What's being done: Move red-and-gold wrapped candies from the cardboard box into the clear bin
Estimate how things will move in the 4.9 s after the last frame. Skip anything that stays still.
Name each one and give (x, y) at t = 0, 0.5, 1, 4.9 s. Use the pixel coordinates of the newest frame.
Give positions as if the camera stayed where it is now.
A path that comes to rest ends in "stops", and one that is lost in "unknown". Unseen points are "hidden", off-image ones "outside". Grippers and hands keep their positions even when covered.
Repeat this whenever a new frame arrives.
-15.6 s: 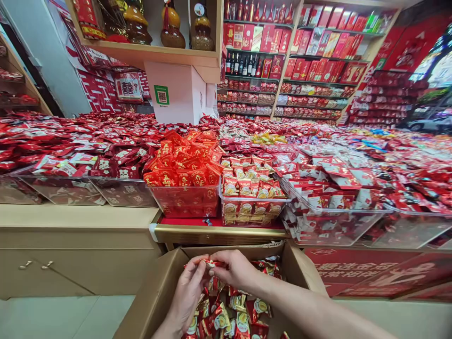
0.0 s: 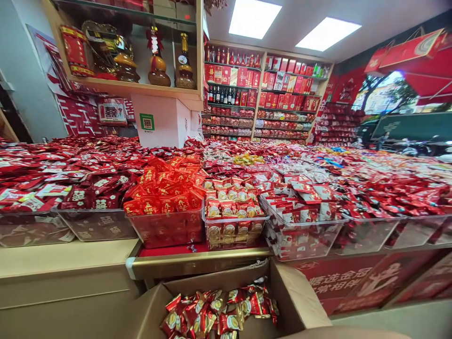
handful of red-and-gold candies: hidden hidden (185, 330) (187, 306)

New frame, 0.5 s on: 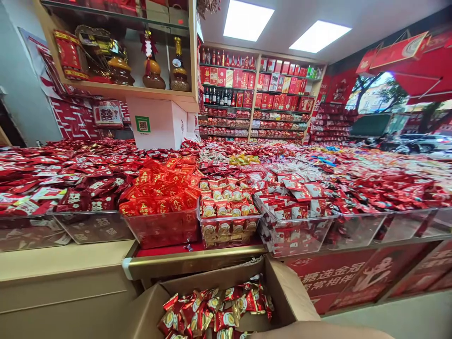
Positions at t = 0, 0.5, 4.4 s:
handful of red-and-gold candies: hidden (181, 326) (183, 303)

